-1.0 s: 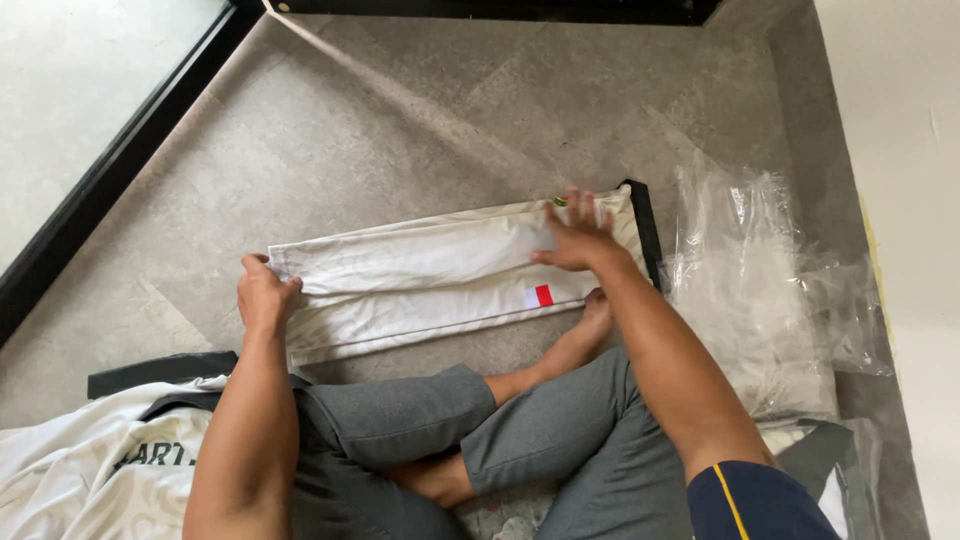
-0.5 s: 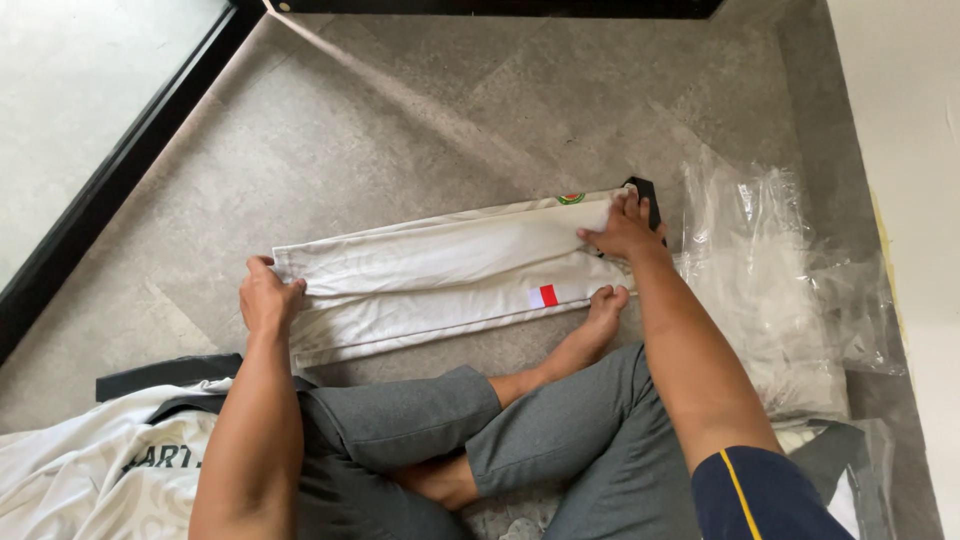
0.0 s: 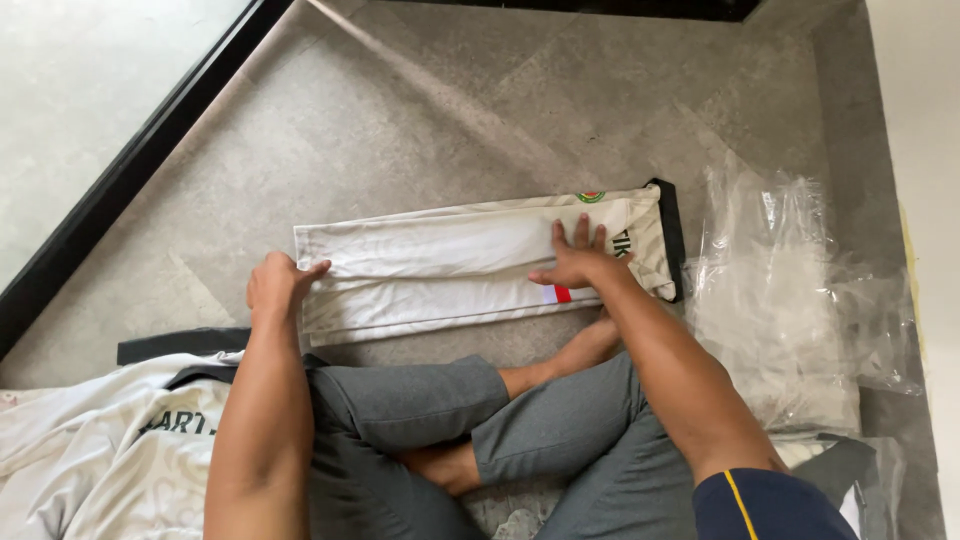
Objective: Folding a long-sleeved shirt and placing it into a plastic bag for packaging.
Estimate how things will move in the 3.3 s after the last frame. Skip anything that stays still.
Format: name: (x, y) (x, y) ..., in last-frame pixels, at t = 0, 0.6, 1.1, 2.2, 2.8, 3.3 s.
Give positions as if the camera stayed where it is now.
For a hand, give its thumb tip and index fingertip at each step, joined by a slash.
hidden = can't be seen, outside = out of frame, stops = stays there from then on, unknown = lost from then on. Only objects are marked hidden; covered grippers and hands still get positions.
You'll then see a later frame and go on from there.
white long-sleeved shirt with black collar and flag patch: (483, 266) (513, 253) (512, 258) (517, 251) (497, 263) (481, 267)
left hand: (326, 267)/(285, 274) (341, 271)/(324, 279) (344, 285)/(314, 291) (354, 285)/(333, 278) (339, 275)/(338, 269) (377, 281)/(364, 265)
right hand: (525, 283)/(557, 224) (559, 240)/(579, 207) (547, 258)/(567, 213) (369, 297)/(375, 267) (362, 277)/(365, 272) (371, 265)/(368, 276)

